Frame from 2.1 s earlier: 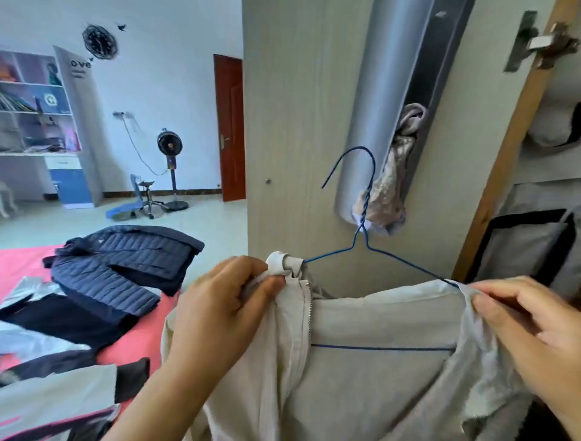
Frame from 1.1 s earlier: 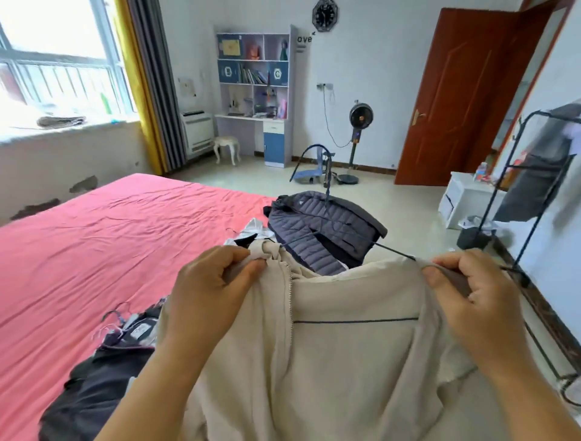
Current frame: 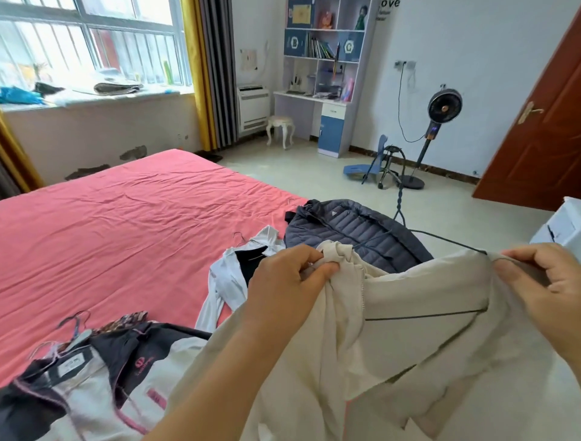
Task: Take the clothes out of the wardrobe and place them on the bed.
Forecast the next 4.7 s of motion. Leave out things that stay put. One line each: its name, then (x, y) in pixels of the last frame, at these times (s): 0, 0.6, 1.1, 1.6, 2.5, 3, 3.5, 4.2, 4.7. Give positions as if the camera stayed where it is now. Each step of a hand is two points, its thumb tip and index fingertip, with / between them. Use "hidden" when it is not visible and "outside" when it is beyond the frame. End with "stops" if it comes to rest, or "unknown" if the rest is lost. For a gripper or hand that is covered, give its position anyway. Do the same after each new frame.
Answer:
beige zip jacket on wire hanger: (399, 364) (323, 273) (289, 263) (269, 262) (263, 271) (263, 271) hidden hidden hidden
left hand: (334, 264)/(321, 277) (272, 226)/(269, 231) (241, 226)/(242, 226) (227, 231)/(225, 231) (234, 239)/(227, 239) (190, 359)/(173, 366) unknown
right hand: (496, 253)/(497, 255) (347, 211)/(348, 211) (295, 209)/(296, 208) (271, 219)/(272, 218) (258, 225)/(255, 223) (213, 302)/(215, 300) outside unknown

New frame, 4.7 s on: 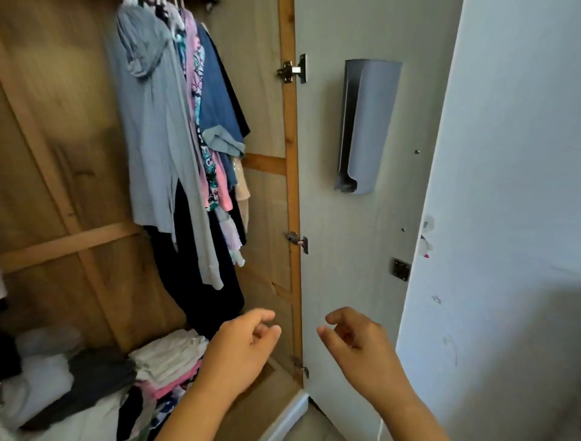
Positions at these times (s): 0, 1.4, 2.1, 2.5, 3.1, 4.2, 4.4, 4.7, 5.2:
gray hooded jacket on white hanger: (154, 136) (163, 99) (166, 92) (156, 76) (156, 117) (238, 324) (255, 398) outside hidden
left hand: (279, 322)/(277, 306) (134, 62)/(126, 61) (133, 61)/(126, 63) (125, 54)/(118, 56) (111, 58)/(91, 33) (132, 293)/(110, 314) (146, 410)/outside unknown
right hand: (319, 323)/(323, 322) (155, 27)/(163, 16) (175, 22)/(183, 31) (180, 9)/(194, 22) (220, 85)/(225, 86) (212, 224)/(212, 217) (200, 263)/(203, 259) outside unknown

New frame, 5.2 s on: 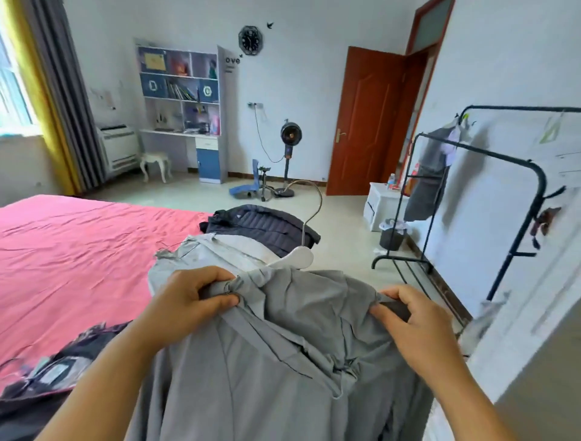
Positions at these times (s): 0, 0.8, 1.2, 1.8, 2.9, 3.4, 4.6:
gray hooded jacket on white hanger: (286, 386) (264, 263) (281, 227) (243, 227) (201, 258) (216, 232) (216, 232)
left hand: (238, 302)/(242, 283) (236, 226)/(234, 221) (254, 208)/(253, 203) (211, 216)/(209, 214) (168, 251)/(160, 251) (189, 231)/(187, 234) (337, 302)/(336, 304)
right hand: (370, 307)/(374, 306) (288, 200)/(294, 200) (293, 188)/(294, 191) (236, 198)/(241, 199) (191, 239)/(188, 235) (208, 222)/(206, 218) (290, 280)/(281, 278)

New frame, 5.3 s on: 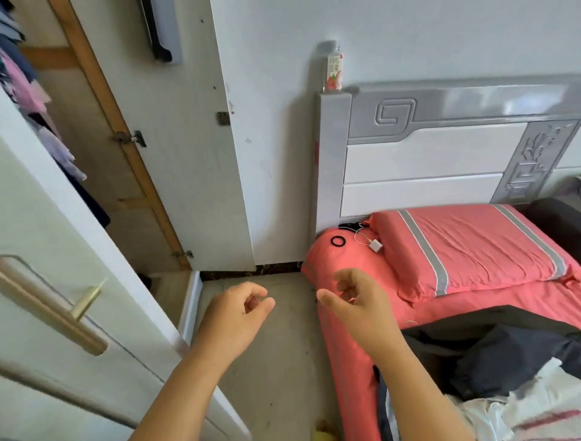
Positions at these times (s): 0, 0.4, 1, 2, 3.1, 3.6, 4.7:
dark denim overalls on white hanger: (91, 205) (91, 205) (91, 205) (91, 205) outside outside outside
left hand: (271, 299)/(270, 293) (268, 219)/(266, 218) (192, 191)/(188, 193) outside outside outside outside
right hand: (319, 292)/(329, 279) (289, 206)/(293, 196) (237, 176)/(237, 169) outside outside outside outside

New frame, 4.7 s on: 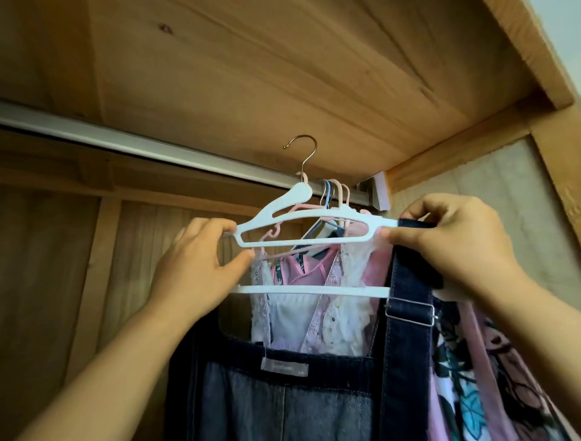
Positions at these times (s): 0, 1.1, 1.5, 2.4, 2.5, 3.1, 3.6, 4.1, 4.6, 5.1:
dark denim overalls on white hanger: (290, 409) outside hidden hidden hidden hidden hidden hidden hidden hidden

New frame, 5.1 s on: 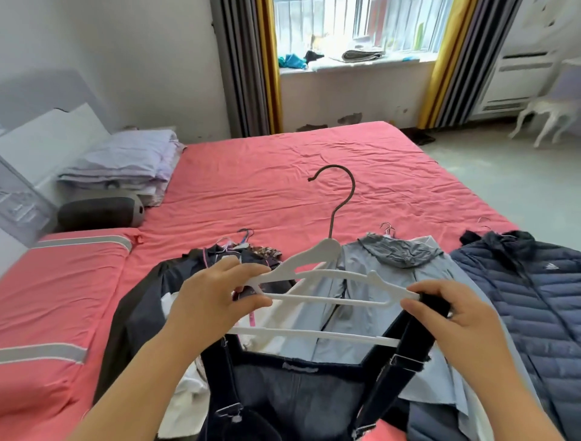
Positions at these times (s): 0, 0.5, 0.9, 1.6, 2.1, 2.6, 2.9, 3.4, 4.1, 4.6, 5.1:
dark denim overalls on white hanger: (295, 409) (315, 377) (316, 351) (292, 368) (292, 384) (286, 408) (286, 408) (286, 408) hidden hidden hidden
left hand: (270, 300)/(272, 270) (282, 245)/(285, 228) (298, 216)/(298, 204) (291, 245)/(289, 239) (291, 259)/(290, 256) (282, 269)/(281, 266) (225, 302)/(223, 297) outside/(12, 436) outside unknown
right hand: (402, 306)/(406, 297) (384, 245)/(385, 236) (369, 211)/(371, 206) (333, 242)/(334, 242) (329, 260)/(331, 254) (309, 270)/(310, 268) (260, 286)/(261, 284) (94, 392)/(91, 383) outside unknown

